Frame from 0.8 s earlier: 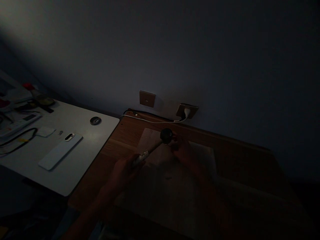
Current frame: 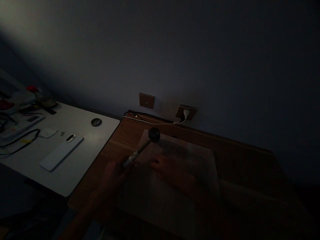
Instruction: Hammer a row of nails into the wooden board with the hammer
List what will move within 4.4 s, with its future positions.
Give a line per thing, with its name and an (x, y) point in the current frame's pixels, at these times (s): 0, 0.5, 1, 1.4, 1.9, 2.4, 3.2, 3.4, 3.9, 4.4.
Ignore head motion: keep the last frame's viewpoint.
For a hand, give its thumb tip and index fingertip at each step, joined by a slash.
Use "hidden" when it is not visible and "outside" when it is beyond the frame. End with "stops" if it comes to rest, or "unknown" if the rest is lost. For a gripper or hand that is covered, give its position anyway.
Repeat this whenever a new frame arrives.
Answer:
black-headed hammer with white handle: (141, 150) (137, 151) (138, 151) (146, 152) (134, 149) (121, 151) (129, 151) (135, 151) (148, 163) (171, 182)
small metal nail: (151, 166) (160, 143) (160, 141) hidden hidden hidden hidden hidden hidden (242, 161)
small metal nail: (168, 180) (168, 180) (168, 180) (168, 180) (160, 175) (155, 141) (156, 140) (157, 143) stops
left hand: (133, 162)/(133, 162) (131, 165)/(130, 168) (131, 164)/(130, 167) (138, 165)/(139, 163) (130, 162)/(129, 163) (118, 166)/(118, 169) (126, 165)/(125, 170) (131, 164)/(131, 166) (130, 179)/(137, 168) (144, 192)/(158, 182)
right hand: (156, 169)/(152, 171) (163, 145)/(159, 144) (161, 144)/(158, 140) (170, 146)/(169, 135) (168, 182)/(160, 180) (157, 143)/(154, 143) (158, 143)/(152, 137) (158, 143)/(153, 136) (194, 153)/(197, 146) (218, 173)/(218, 171)

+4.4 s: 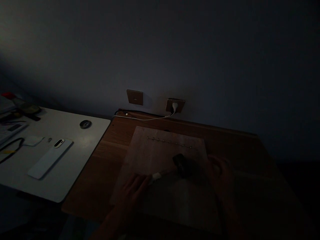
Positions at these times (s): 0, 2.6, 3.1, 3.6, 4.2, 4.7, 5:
black-headed hammer with white handle: (162, 173) (259, 184) (259, 184) (259, 184) (259, 184) (161, 167) (161, 167)
square wooden board: (166, 173) (247, 177) (236, 174) (214, 167) (167, 164) (165, 163) (165, 163)
left hand: (139, 187)/(152, 176) (206, 213)/(211, 201) (204, 209)/(209, 197) (165, 187)/(174, 182) (110, 189)/(121, 184) (122, 185)/(126, 186) (121, 184)/(128, 183)

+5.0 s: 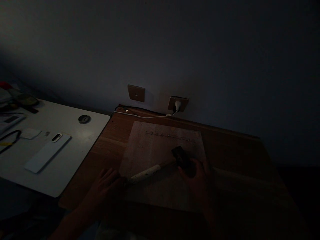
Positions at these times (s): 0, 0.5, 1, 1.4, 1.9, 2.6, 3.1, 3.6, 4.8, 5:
black-headed hammer with white handle: (160, 167) (175, 171) stops
left hand: (119, 182)/(126, 182) (136, 185)/(140, 184) (141, 171)/(142, 166) (144, 131)/(145, 130) (143, 132)/(145, 130) (144, 132)/(146, 133) (145, 130)/(145, 132) (149, 129)/(149, 130) stops
right hand: (180, 164)/(188, 160) (195, 170)/(204, 168) (210, 161)/(212, 165) (194, 136)/(191, 138) (193, 138)/(191, 140) (190, 139)/(188, 141) (188, 138)/(185, 139) (185, 136)/(181, 138) stops

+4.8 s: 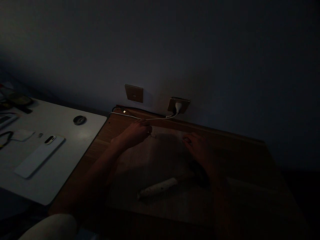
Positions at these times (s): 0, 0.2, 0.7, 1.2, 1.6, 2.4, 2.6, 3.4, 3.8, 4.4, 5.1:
right hand: (184, 139)/(181, 140) (184, 140)/(181, 140) (183, 140)/(180, 140) (183, 141)/(180, 142) (183, 141)/(179, 141) (183, 141)/(179, 139) (183, 141)/(179, 139) (183, 142)/(178, 139) (183, 142)/(178, 138) (179, 139)/(174, 134) (178, 139)/(173, 134)

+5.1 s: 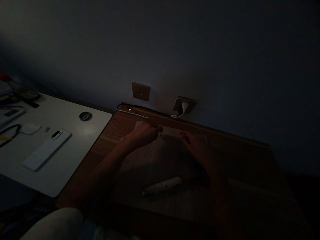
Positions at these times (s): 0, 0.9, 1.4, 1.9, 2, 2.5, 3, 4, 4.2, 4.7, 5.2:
left hand: (155, 134)/(160, 133) (156, 139)/(160, 138) (160, 137)/(162, 135) (159, 134)/(159, 135) (160, 134)/(159, 134) (163, 134)/(165, 134) (164, 135)/(165, 136) (164, 135)/(165, 137) (165, 137)/(165, 138) (152, 137)/(154, 134) (151, 149)/(156, 146)
right hand: (183, 139)/(178, 134) (182, 151)/(175, 147) (180, 141)/(179, 142) (178, 137)/(175, 136) (177, 137)/(174, 136) (176, 138)/(173, 137) (178, 139)/(173, 137) (176, 137)/(170, 137) (177, 145)/(171, 142) (182, 143)/(180, 142) (182, 152)/(179, 145)

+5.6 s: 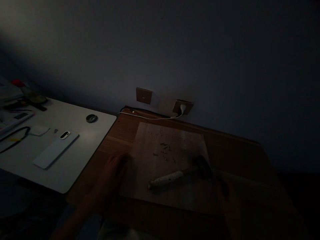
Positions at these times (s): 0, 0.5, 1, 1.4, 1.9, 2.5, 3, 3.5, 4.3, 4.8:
black-headed hammer with white handle: (182, 173) (182, 173) (182, 173) (182, 173) (182, 173) (183, 184) (192, 196) (213, 193) (208, 192) hidden
square wooden board: (168, 164) (151, 161) (127, 155) (145, 163) (172, 173) stops
left hand: (127, 163)/(128, 156) (112, 153)/(112, 153) (87, 146)/(88, 148) (107, 157)/(108, 157) (128, 162)/(131, 158) (153, 153)/(158, 151) (156, 148)/(159, 150) (191, 148)/(193, 149) stops
right hand: (217, 177)/(218, 176) (196, 175)/(198, 171) (165, 170)/(166, 166) (191, 171)/(191, 169) (225, 186)/(225, 192) (185, 184)/(182, 178) (195, 186)/(194, 184) (207, 177)/(211, 176) (202, 174)/(203, 172) unknown

